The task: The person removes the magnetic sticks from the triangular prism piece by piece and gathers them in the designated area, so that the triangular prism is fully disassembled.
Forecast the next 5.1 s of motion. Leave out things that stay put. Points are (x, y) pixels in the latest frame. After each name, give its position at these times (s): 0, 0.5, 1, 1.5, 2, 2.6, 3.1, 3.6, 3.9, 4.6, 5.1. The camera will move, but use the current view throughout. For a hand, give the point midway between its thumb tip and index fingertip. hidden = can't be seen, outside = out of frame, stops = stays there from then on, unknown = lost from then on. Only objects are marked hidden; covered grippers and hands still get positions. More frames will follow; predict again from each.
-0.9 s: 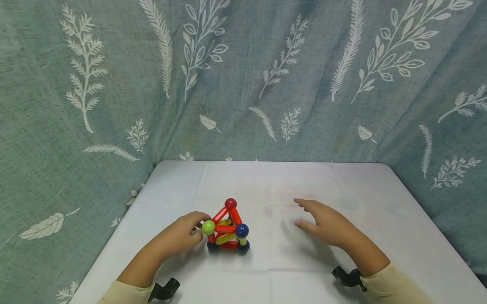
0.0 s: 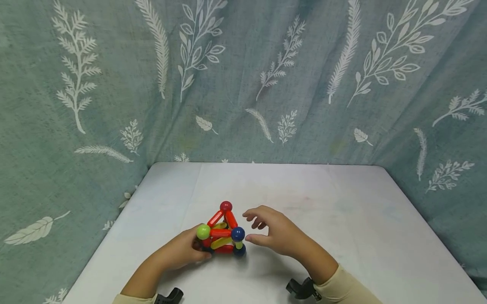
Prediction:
blue magnetic ball: (237, 234) (238, 235) (238, 235) (238, 236) (239, 236) (241, 236) (242, 236) (256, 216) (266, 209) (269, 202) (269, 203)
right hand: (235, 227) (226, 237) (225, 237) (224, 239) (223, 238) (225, 238) (226, 236) (240, 217) (253, 207) (257, 202) (259, 201)

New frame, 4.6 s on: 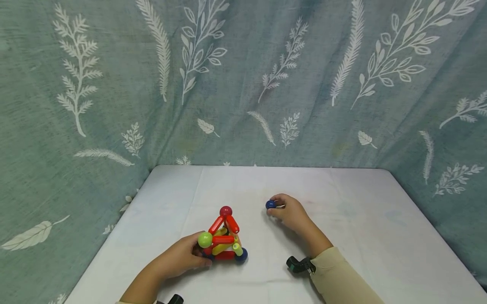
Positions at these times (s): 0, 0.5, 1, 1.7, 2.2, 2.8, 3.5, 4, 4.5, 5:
short red magnetic stick: (232, 225) (232, 225) (232, 225) (232, 225) (232, 225) (232, 226) (239, 216) (240, 224) (247, 215) (261, 206)
right hand: (259, 206) (261, 205) (260, 199) (226, 223) (223, 233) (219, 225) (231, 217) (231, 226) (240, 217) (253, 208)

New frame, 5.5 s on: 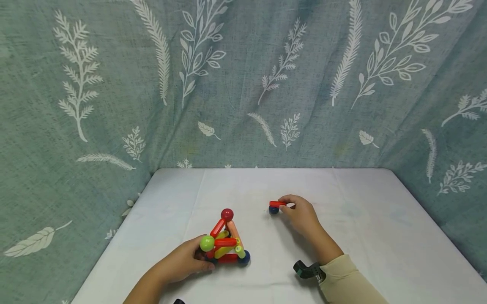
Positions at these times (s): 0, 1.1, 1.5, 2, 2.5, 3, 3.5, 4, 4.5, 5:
short red magnetic stick: (278, 203) (292, 210) stops
right hand: (269, 204) (283, 209) (285, 210) (285, 211) (284, 205) (263, 212) (239, 230) (228, 241) (226, 245) (223, 244)

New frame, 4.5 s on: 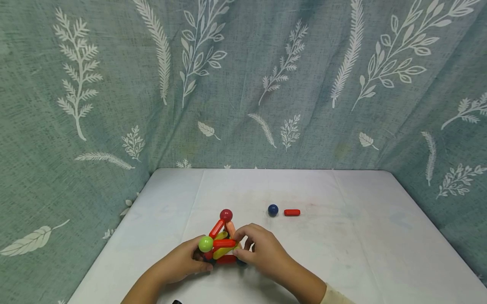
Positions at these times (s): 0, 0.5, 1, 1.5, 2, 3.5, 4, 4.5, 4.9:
short red magnetic stick: (224, 243) (224, 243) (221, 244) (223, 248) (244, 232) (295, 218) stops
right hand: (225, 246) (222, 245) (215, 245) (218, 247) (239, 232) (289, 217) (290, 217) (290, 216) (283, 215)

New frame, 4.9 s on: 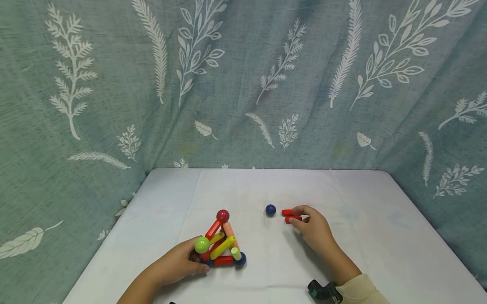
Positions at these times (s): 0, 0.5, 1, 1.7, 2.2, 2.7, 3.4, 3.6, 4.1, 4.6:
short lime magnetic stick: (236, 253) (236, 253) (236, 254) (236, 254) (236, 252) (241, 246) (266, 223) (275, 216) (288, 203) (290, 203)
right hand: (281, 216) (247, 239) (230, 252) (225, 257) (225, 256) (231, 249) (256, 226) (266, 218) (279, 205) (282, 204)

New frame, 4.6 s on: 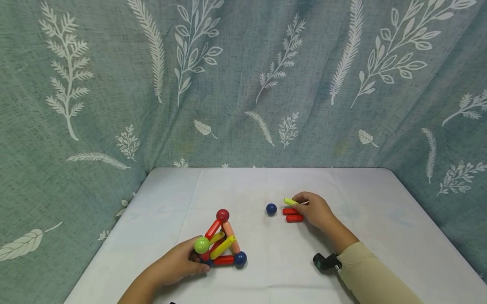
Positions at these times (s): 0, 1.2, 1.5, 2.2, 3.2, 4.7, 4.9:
long yellow magnetic stick: (223, 247) (223, 247) (223, 247) (223, 247) (223, 251) (241, 234) (251, 229)
right hand: (283, 204) (287, 199) (286, 198) (252, 218) (221, 245) (245, 230) (255, 225)

